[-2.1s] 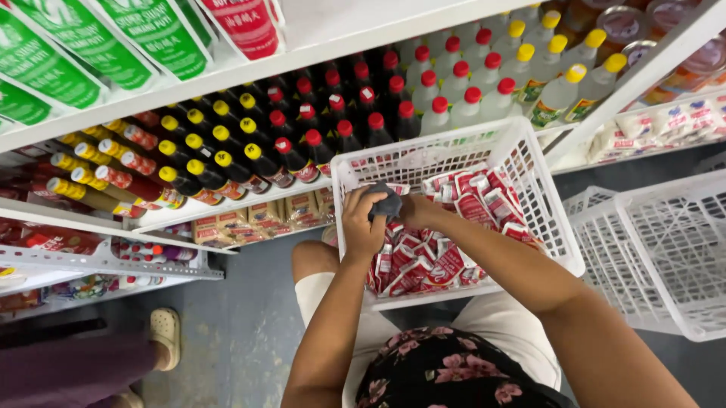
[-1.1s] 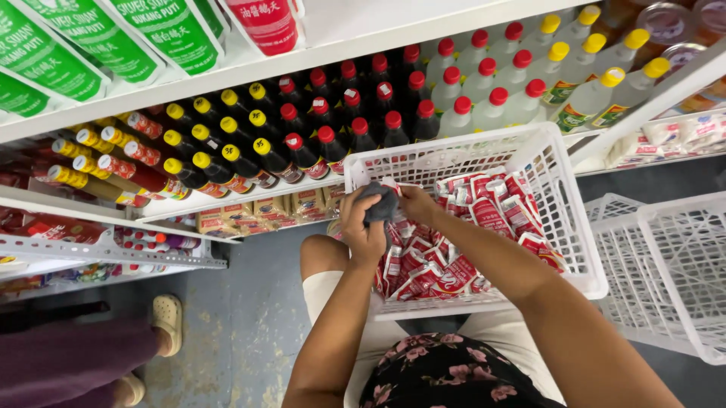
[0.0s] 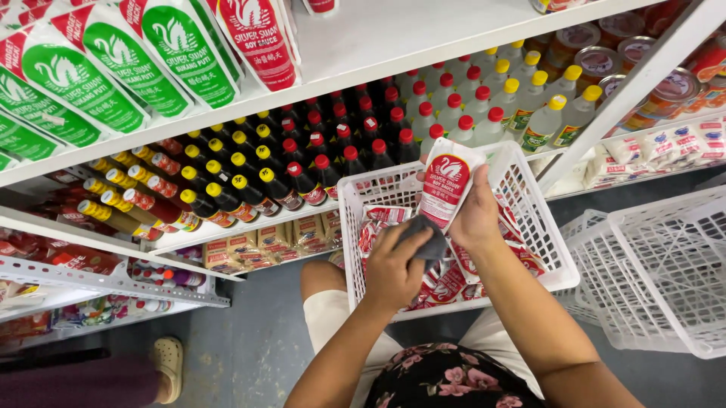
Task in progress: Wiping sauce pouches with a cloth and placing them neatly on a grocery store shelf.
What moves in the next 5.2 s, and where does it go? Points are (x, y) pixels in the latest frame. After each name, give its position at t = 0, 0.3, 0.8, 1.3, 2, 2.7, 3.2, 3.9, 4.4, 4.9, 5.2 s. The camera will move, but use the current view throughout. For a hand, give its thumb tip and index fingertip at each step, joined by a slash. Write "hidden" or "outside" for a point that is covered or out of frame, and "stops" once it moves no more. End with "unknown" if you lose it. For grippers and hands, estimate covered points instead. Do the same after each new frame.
dark gray cloth: (424, 238) (406, 214) (388, 240) (424, 174) (377, 216) (369, 177) (315, 105) (346, 67) stops
red soy sauce pouch: (446, 185) (421, 181) (422, 217) (444, 207) (433, 189) (408, 153) (397, 61) outside outside stops
left hand: (422, 256)/(433, 232) (434, 217)/(410, 190) (403, 215)/(405, 209) (433, 199)/(440, 163) (367, 205)/(380, 189) (366, 146)/(378, 134) (297, 84)/(310, 63) (348, 82)/(346, 66) stops
right hand: (489, 164)/(442, 146) (466, 192)/(422, 151) (448, 173)/(408, 172) (444, 169)/(417, 161) (466, 141)/(418, 133) (404, 177)/(401, 151) (399, 98)/(396, 84) outside outside outside outside

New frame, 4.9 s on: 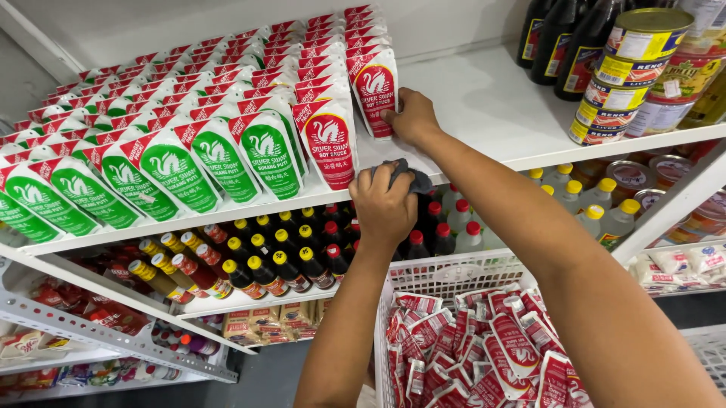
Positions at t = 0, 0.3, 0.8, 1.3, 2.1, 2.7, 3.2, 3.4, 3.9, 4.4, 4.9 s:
dark gray cloth: (410, 178) (408, 176) (432, 257) (445, 326) (443, 330) (417, 297) (462, 325) (471, 349) (427, 345) (408, 314) (447, 331)
red soy sauce pouch: (375, 93) (375, 92) (411, 172) stops
red soy sauce pouch: hidden hidden hidden hidden hidden (451, 322) (448, 294) (468, 286) (449, 306) (452, 311) (465, 288)
left hand: (408, 189)/(410, 177) (407, 189)/(410, 176) (422, 272)/(432, 252) (439, 331)/(446, 319) (435, 330)/(445, 318) (414, 307)/(417, 289) (459, 343)/(466, 316) (466, 364)/(473, 342) (435, 318)/(431, 312) (416, 311)/(401, 288) (450, 351)/(464, 321)
right hand: (382, 114)/(393, 107) (381, 118)/(396, 108) (463, 215)/(469, 206) (453, 379)/(451, 366) (426, 384)/(428, 380) (467, 336)/(447, 310) (497, 300)/(452, 277) (506, 291)/(470, 274) (448, 325)/(470, 283) (474, 287)/(447, 282) (491, 272)/(463, 264)

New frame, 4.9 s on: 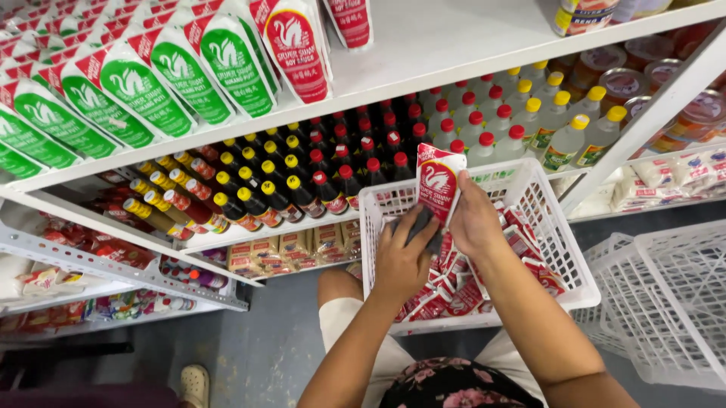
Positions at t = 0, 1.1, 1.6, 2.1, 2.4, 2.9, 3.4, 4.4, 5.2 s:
dark gray cloth: (421, 229) (381, 179) (359, 108) (361, 97) (361, 96) (364, 97) (367, 131) (406, 240) (391, 233)
red soy sauce pouch: (438, 185) (411, 144) outside outside outside outside (345, 56) stops
left hand: (424, 247)/(437, 218) (367, 145)/(385, 138) (352, 104)/(352, 83) (358, 101)/(355, 82) (360, 103)/(357, 82) (360, 103)/(356, 81) (355, 134)/(360, 107) (397, 243)/(406, 226) (375, 217)/(381, 207)
right hand: (465, 169)/(439, 165) (408, 174)/(412, 170) (383, 2)/outside (353, 17)/(360, 0) (354, 20)/(360, 3) (351, 21)/(363, 9) (398, 19)/outside (389, 270)/(380, 259) (443, 208)/(441, 182)

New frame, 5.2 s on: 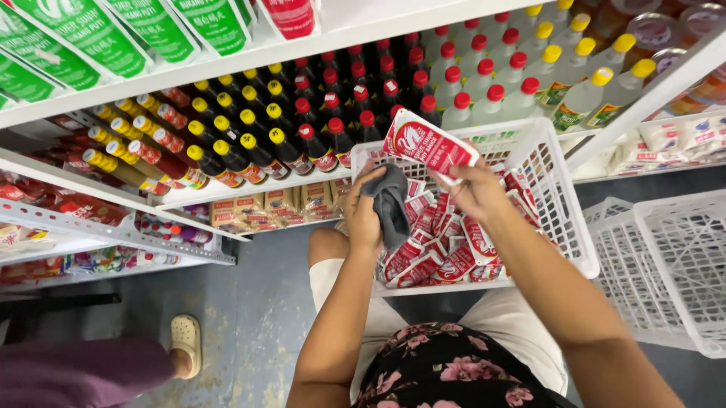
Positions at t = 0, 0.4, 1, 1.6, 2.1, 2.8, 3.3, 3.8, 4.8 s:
dark gray cloth: (389, 202) (395, 205) (397, 172) (437, 211) (386, 215) (447, 233) (410, 195) (380, 193) (400, 157)
red soy sauce pouch: (429, 146) (422, 179) (426, 198) (433, 173) (483, 190) (462, 179) hidden hidden (388, 129)
left hand: (372, 183)/(379, 171) (389, 186)/(399, 169) (392, 182)/(391, 152) (441, 234)/(451, 211) (381, 219)/(389, 193) (433, 248)/(453, 228) (408, 170)/(419, 159) (374, 171)/(380, 159) (403, 182)/(406, 153)
right hand: (449, 174)/(448, 143) (423, 215)/(426, 175) (444, 183)/(432, 163) (503, 162)/(433, 133) (481, 153)/(443, 151) (474, 134)/(449, 141) (449, 126)/(427, 143) (396, 212)/(401, 189) (422, 155)/(408, 159)

